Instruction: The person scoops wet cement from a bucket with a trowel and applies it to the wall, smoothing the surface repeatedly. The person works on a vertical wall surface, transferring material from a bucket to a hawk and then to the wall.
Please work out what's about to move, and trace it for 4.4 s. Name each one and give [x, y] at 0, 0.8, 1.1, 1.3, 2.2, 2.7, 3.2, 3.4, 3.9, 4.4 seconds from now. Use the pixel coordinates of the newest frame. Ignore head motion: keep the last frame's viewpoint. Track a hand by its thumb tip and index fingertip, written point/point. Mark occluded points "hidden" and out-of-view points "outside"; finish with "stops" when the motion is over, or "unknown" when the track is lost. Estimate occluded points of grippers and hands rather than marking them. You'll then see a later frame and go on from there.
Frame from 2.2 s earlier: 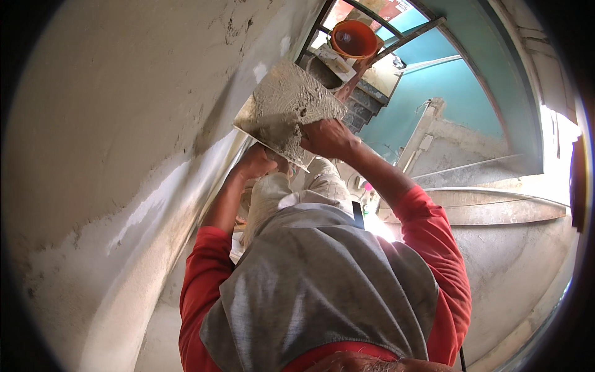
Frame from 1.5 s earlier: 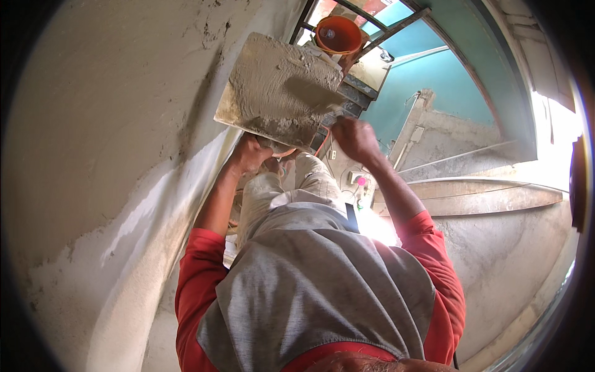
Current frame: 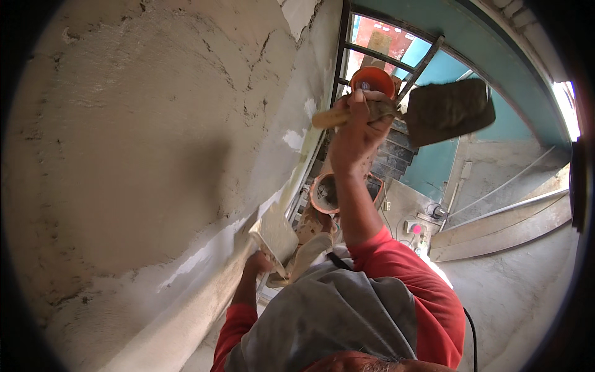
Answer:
wooden-handled steel trowel: [409, 114] [274, 116] [251, 117] [242, 139] [358, 193] [378, 205] [383, 205] [391, 191] [405, 110] [395, 95]
square plastering hawk: [276, 237] [272, 259] [272, 255] [273, 257] [301, 198] [316, 187] [331, 174] [343, 151] [369, 80] [370, 102]
left hand: [272, 266]/[266, 259] [271, 287]/[269, 287] [273, 285]/[272, 281] [273, 284]/[272, 280] [304, 232]/[304, 233] [330, 225]/[334, 224] [346, 223]/[343, 223] [357, 208]/[353, 205] [315, 242]/[307, 238] [323, 227]/[317, 231]
right hand: [353, 100]/[355, 98] [284, 117]/[278, 130] [251, 116]/[246, 133] [244, 141]/[241, 159] [349, 209]/[354, 204] [363, 207]/[371, 208] [371, 201]/[369, 205] [381, 185]/[379, 189] [396, 103]/[396, 106] [396, 96]/[397, 93]

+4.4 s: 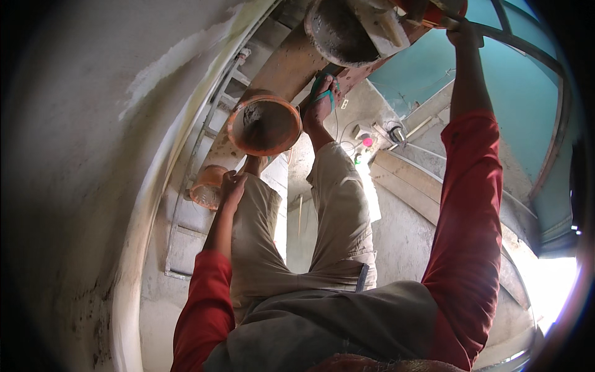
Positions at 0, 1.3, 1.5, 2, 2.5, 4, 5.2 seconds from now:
wooden-handled steel trowel: [446, 17] [316, 210] [318, 198] [313, 263] [389, 316] hidden hidden
square plastering hawk: [409, 7] outside stops
cement-stained orange bucket: [264, 125] [271, 137] [282, 170] [270, 281] [285, 344] [200, 233] [193, 253]
left hand: [245, 176]/[238, 174] [230, 165]/[230, 152] [222, 198]/[222, 178] [197, 282]/[190, 255] [212, 323]/[182, 307] [188, 250]/[192, 235] [211, 277]/[198, 270]
right hand: [446, 20]/[450, 16] [319, 219]/[309, 219] [316, 203]/[310, 208] [318, 288]/[322, 264] [354, 329]/[370, 301] unknown

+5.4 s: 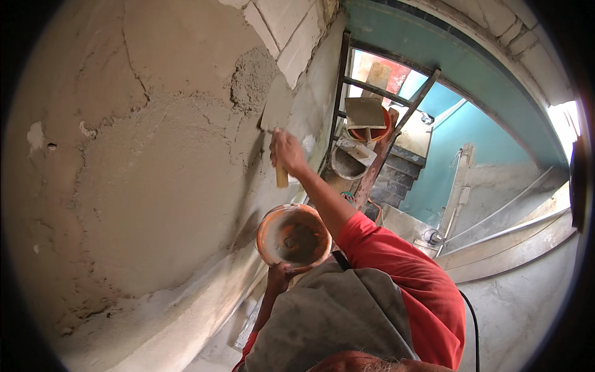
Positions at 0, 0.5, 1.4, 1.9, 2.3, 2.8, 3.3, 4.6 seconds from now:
wooden-handled steel trowel: [277, 127] [250, 136] [232, 154] [342, 203] [336, 179] [346, 168] [338, 204] [403, 92]
cement-stained orange bucket: [294, 238] [294, 232] [304, 220] [317, 193] [315, 182] [321, 176] [331, 180] [290, 222]
left hand: [297, 273]/[289, 268] [297, 267]/[289, 262] [300, 250]/[295, 248] [304, 221]/[295, 201] [296, 208]/[291, 196] [306, 206]/[294, 182] [314, 216]/[300, 192] [285, 253]/[284, 251]
right hand: [276, 131]/[274, 145] [249, 137]/[247, 154] [230, 159]/[236, 178] [339, 205]/[342, 208] [337, 198]/[335, 189] [347, 185]/[349, 181] [335, 202]/[334, 212] [334, 99]/[340, 90]

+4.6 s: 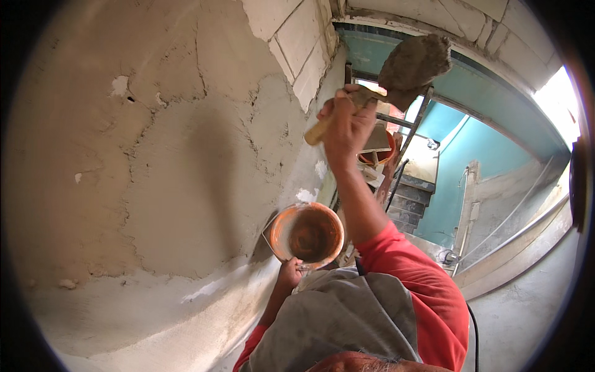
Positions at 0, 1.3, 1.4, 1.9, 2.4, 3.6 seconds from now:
wooden-handled steel trowel: [386, 91] [250, 131] [245, 138] [275, 125] [250, 94] [282, 190]
cement-stained orange bucket: [306, 235] [310, 237] [311, 238] [315, 232] [319, 230] [310, 252]
left hand: [301, 265]/[300, 263] [319, 268]/[311, 266] [319, 267]/[311, 265] [320, 266]/[312, 262] [322, 263]/[315, 261] [314, 282]/[307, 280]
right hand: [337, 102]/[342, 96] [248, 131]/[243, 149] [241, 138]/[238, 158] [277, 120]/[271, 130] [247, 90]/[245, 108] [280, 185]/[280, 196]

